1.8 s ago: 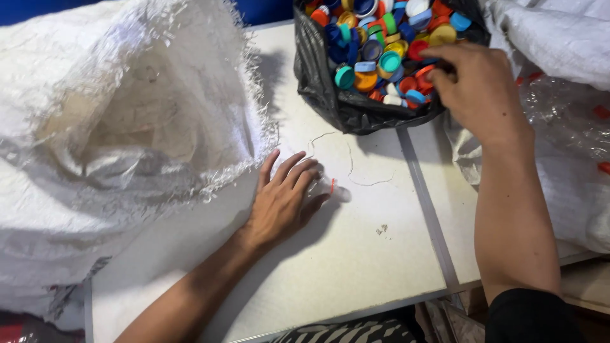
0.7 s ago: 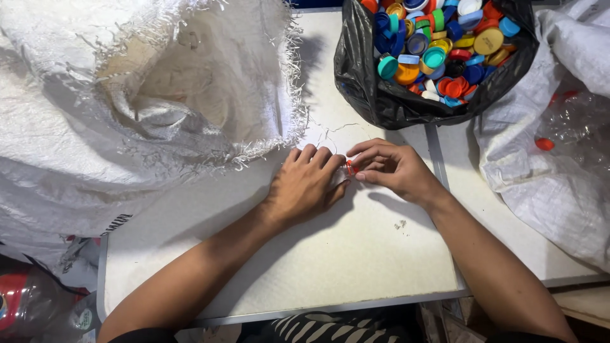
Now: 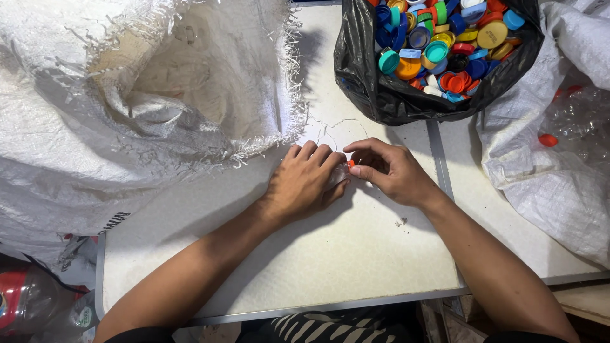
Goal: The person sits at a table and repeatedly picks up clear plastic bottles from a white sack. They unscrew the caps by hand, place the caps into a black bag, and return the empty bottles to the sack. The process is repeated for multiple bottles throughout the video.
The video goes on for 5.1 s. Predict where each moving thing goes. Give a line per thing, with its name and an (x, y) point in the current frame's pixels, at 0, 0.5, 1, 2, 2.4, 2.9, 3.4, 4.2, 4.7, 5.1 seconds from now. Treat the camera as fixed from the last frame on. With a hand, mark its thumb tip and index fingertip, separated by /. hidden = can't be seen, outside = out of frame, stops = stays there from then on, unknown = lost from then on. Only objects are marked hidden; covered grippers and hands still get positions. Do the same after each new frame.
small clear plastic bottle: (334, 174) (336, 176) (339, 176) outside outside outside (591, 89) (592, 96) stops
red bottle cap: (351, 165) (349, 170) (439, 154) outside outside (596, 114) (570, 112) (545, 133) (551, 134) (557, 135)
left hand: (344, 187)/(337, 159) (346, 186)/(339, 162) (347, 190)/(340, 158) (347, 187)/(350, 157) stops
right hand: (353, 172)/(346, 154) (351, 167)/(344, 151) (349, 166)/(344, 155) outside outside outside (555, 107)/(567, 106) (549, 122)/(568, 120) (562, 101)/(564, 90) (459, 113)/(459, 104)

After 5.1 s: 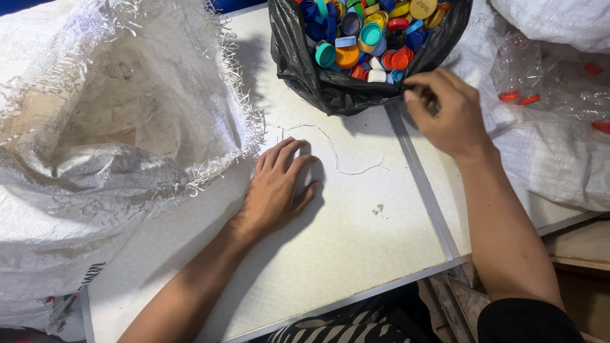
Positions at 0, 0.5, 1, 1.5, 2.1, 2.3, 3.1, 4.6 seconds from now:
right hand: (408, 94)/(407, 85) (404, 97)/(403, 85) (402, 99)/(403, 84) (401, 100)/(403, 85) (399, 102)/(404, 84) (398, 104)/(405, 86) (397, 104)/(405, 76) (411, 80)/(438, 64)

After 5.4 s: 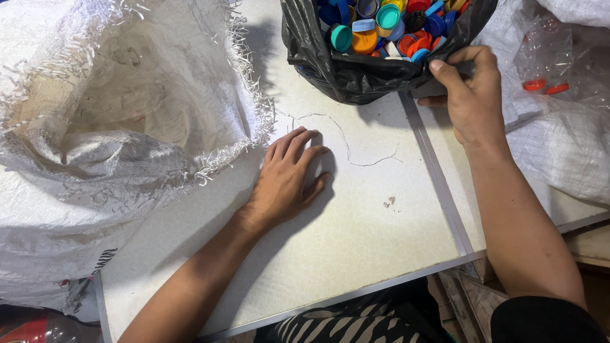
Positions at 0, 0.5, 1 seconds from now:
right hand: (436, 61)/(449, 59) (431, 66)/(464, 45) (432, 66)/(463, 37)

